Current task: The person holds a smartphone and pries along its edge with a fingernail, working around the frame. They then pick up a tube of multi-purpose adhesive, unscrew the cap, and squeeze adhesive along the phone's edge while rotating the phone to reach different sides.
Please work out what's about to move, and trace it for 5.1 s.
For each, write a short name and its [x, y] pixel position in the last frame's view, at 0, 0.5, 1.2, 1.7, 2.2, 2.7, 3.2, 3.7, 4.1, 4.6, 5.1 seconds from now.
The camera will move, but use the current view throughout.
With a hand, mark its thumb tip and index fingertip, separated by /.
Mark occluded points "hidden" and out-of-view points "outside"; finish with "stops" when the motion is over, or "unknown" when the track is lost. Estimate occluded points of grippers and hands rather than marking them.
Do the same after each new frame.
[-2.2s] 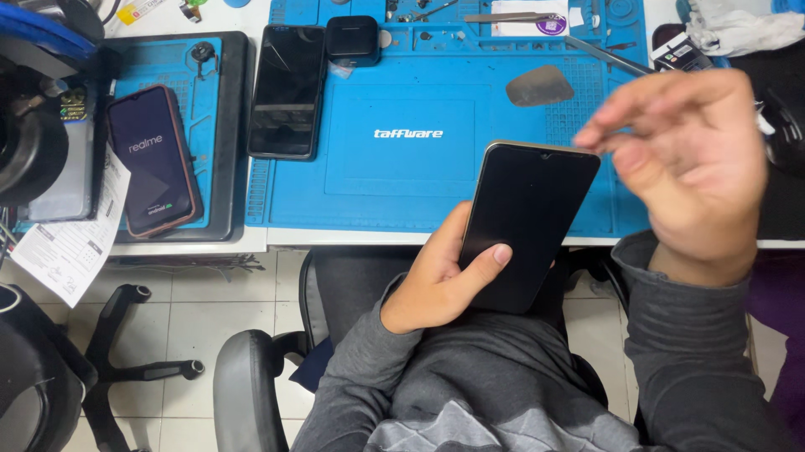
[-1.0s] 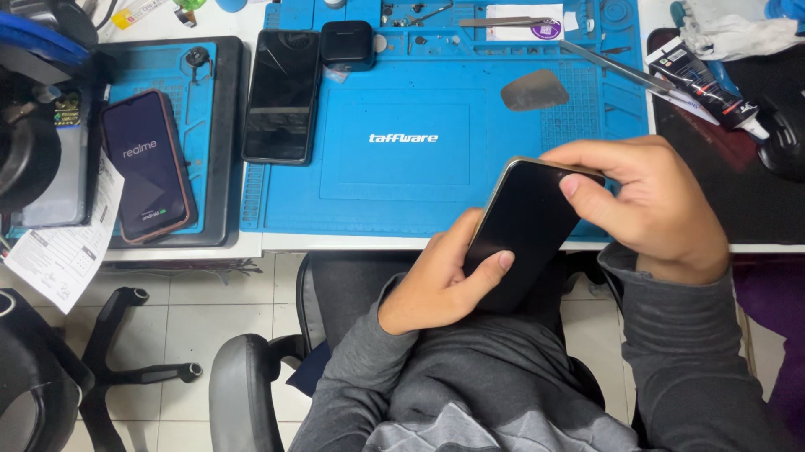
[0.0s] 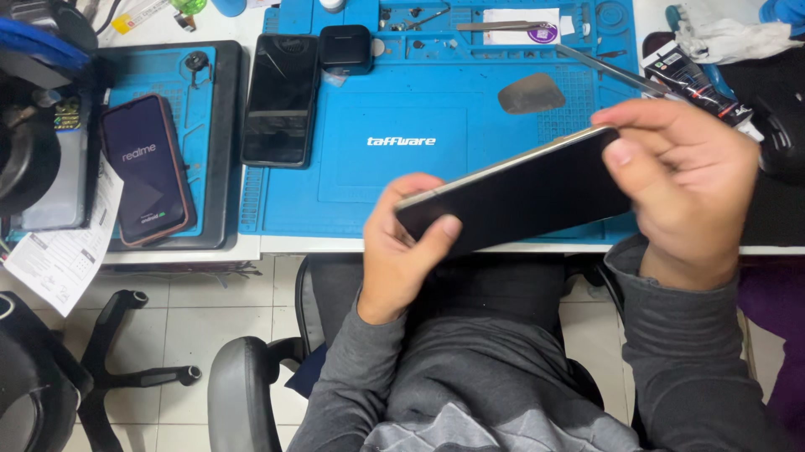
black smartphone with gold frame: [516, 195] [510, 215] [510, 205] [495, 207] [502, 217] [512, 209] [493, 99] [470, 178] [421, 168] [464, 191] [505, 208]
left hand: [458, 226]/[443, 188] [448, 229]/[429, 203] [459, 238]/[432, 211] [432, 225]/[405, 193] [439, 238]/[410, 207] [450, 234]/[419, 204] [438, 166]/[415, 149] [462, 191]/[445, 142] [422, 176]/[395, 135] [473, 206]/[439, 153] [501, 203]/[488, 144]
right hand: [607, 143]/[602, 119] [577, 205]/[610, 174] [545, 193]/[590, 146] [584, 168]/[569, 127] [603, 168]/[600, 148] [627, 151]/[616, 141] [535, 178]/[544, 65] [508, 216]/[496, 146] [499, 220]/[496, 188] [508, 197]/[529, 201] [600, 159]/[585, 186]

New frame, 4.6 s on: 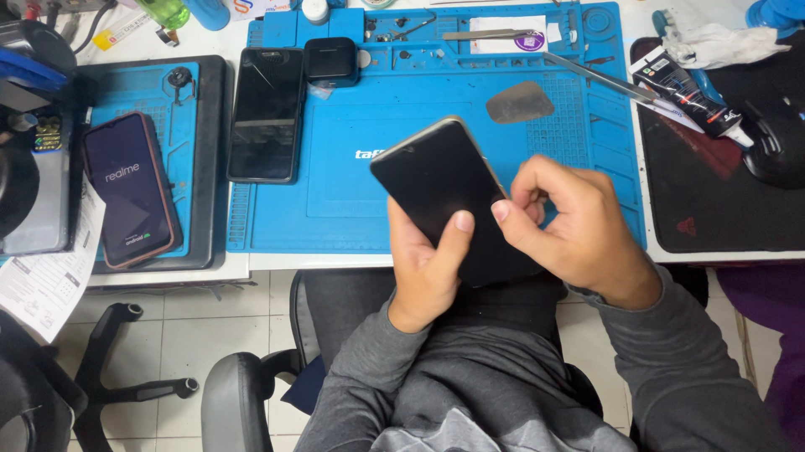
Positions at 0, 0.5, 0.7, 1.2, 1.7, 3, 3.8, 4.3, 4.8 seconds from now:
black smartphone with gold frame: [455, 201] [497, 218] [447, 154] [492, 217] [500, 228] [550, 261] [601, 272] [600, 275] [595, 257]
left hand: [465, 216]/[430, 162] [493, 213]/[478, 154] [430, 164]/[421, 116] [456, 215]/[467, 188] [447, 232]/[446, 179] [445, 252]/[436, 227] [477, 266]/[468, 243] [476, 263]/[467, 240] [479, 255]/[467, 227]
right hand: [500, 207]/[521, 210] [590, 169]/[576, 195] [552, 245]/[562, 180] [558, 244]/[577, 223] [589, 250]/[598, 223] [627, 251]/[625, 219] [676, 275]/[660, 247] [680, 274]/[665, 250] [685, 247]/[662, 221]

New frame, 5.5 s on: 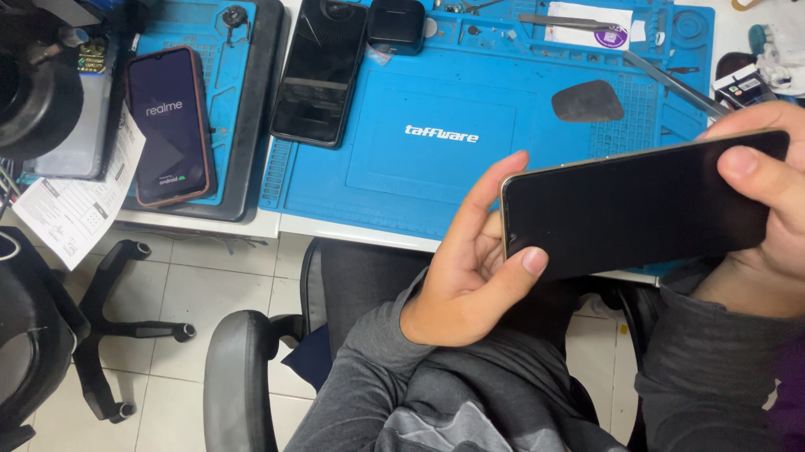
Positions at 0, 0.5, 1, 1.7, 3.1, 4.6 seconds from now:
black smartphone with gold frame: [642, 207] [639, 204] [618, 172] [632, 176] [560, 171] [497, 160]
left hand: [533, 259]/[514, 165] [505, 236]/[515, 154] [498, 214]/[474, 135] [526, 236]/[529, 169] [517, 237]/[504, 147] [494, 196]/[473, 116]
right hand: [736, 163]/[718, 157] [729, 152]/[712, 120] [742, 167]/[744, 94] [591, 257]/[719, 104] [564, 326]/[617, 150] [755, 112]/[797, 86]

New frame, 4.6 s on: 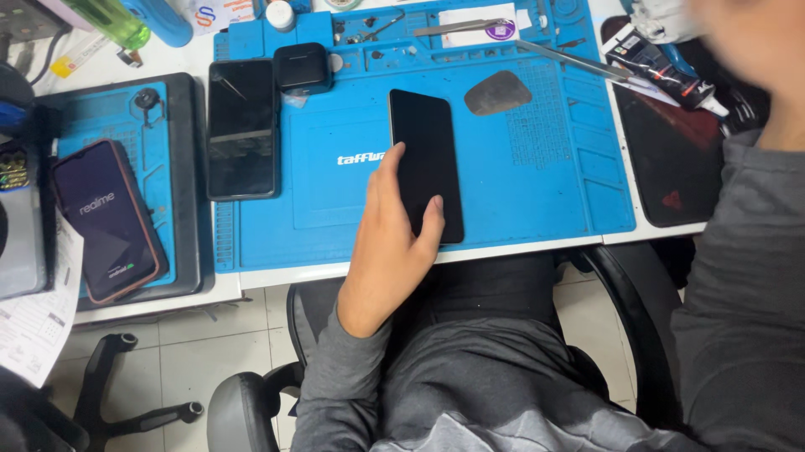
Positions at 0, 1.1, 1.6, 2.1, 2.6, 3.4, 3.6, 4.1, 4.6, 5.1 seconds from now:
black smartphone with gold frame: [428, 166] [428, 164] [428, 164] [428, 164] [428, 164] [428, 164] [428, 164] [428, 164] [431, 165] [429, 119]
black adhesive tube: [660, 68] [559, 198] [560, 213] [577, 173] [570, 191] [577, 200] [567, 189] [521, 179] [530, 168] [598, 150]
small white tube cap: [720, 109] [469, 231] [464, 222] [374, 155] [322, 129] stops
left hand: [442, 197]/[399, 129] [483, 241]/[476, 223] [474, 249]/[457, 213] [387, 166]/[373, 141] [470, 202]/[467, 191] [374, 190]/[384, 205] [354, 195]/[359, 211] [354, 193]/[349, 205] [420, 201]/[394, 168] [415, 174]/[375, 116]
right hand: [659, 57]/[687, 26] [529, 218]/[546, 184] [527, 232]/[521, 199] [550, 181]/[535, 150] [539, 197]/[523, 164] [529, 203]/[520, 174] [528, 194]/[516, 167] [490, 179]/[470, 162] [505, 162]/[484, 146] [586, 136]/[561, 116]

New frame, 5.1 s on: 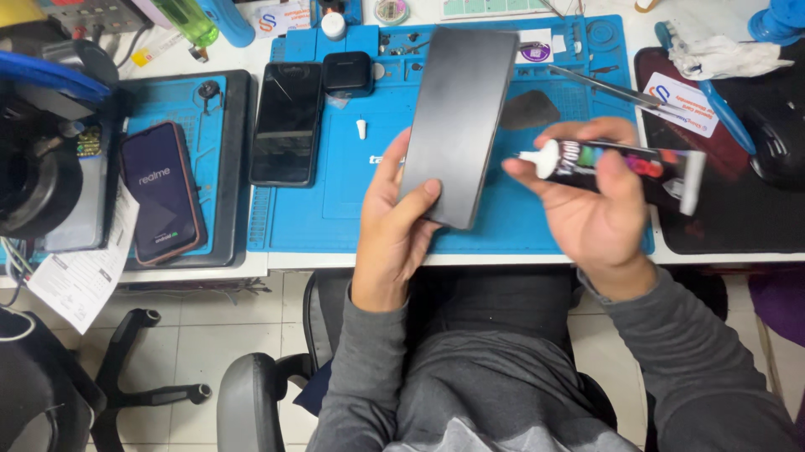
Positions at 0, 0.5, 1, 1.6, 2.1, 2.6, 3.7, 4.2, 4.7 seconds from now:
black smartphone with gold frame: [458, 128] [453, 149] [456, 154] [444, 148] [442, 148] [438, 149] [351, 159] [366, 155] [366, 153]
black adhesive tube: [619, 169] [670, 297] [660, 329] [644, 306] [646, 306] [639, 306] [618, 270] [621, 285] [621, 280]
left hand: [439, 181]/[408, 124] [464, 224]/[439, 105] [473, 224]/[435, 101] [465, 217]/[423, 101] [460, 218]/[423, 101] [457, 218]/[418, 103] [418, 216]/[357, 143] [425, 217]/[363, 142] [425, 214]/[362, 142]
right hand: [610, 158]/[587, 137] [632, 311]/[624, 254] [600, 340]/[600, 276] [580, 316]/[576, 256] [584, 313]/[584, 259] [577, 320]/[572, 259] [558, 286]/[563, 226] [561, 301]/[564, 243] [562, 292]/[570, 235]

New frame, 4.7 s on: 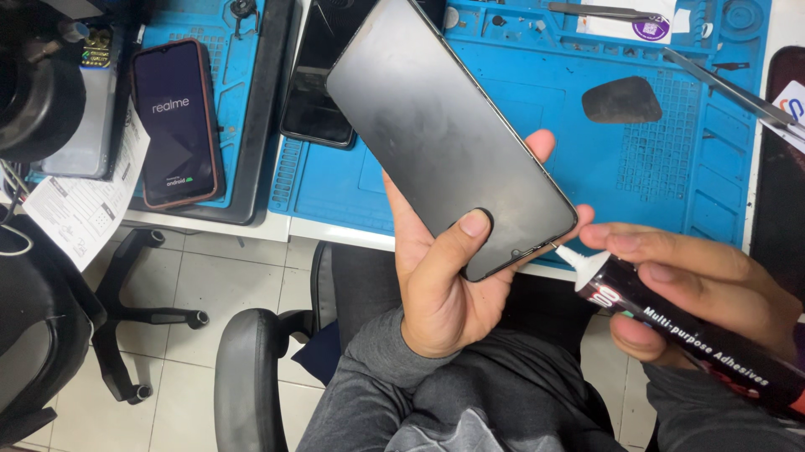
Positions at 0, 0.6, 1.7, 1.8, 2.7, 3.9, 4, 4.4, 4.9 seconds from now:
black smartphone with gold frame: [449, 141] [442, 139] [399, 101] [395, 84] [425, 164] [456, 178] stops
black adhesive tube: [698, 333] [700, 332] [763, 348] [788, 333] [755, 335] [741, 352] [739, 351] [741, 349] [747, 349]
left hand: [484, 213]/[420, 108] [482, 218]/[413, 113] [462, 205]/[404, 96] [467, 190]/[440, 78] [496, 238]/[447, 113] [515, 244]/[476, 130] stops
right hand: [615, 324]/[649, 269] [615, 325]/[645, 269] [703, 337]/[718, 261] [746, 338]/[746, 247] [704, 345]/[667, 258] [664, 359]/[686, 283] [659, 353]/[681, 282] [657, 334]/[697, 271] [672, 332]/[710, 271]

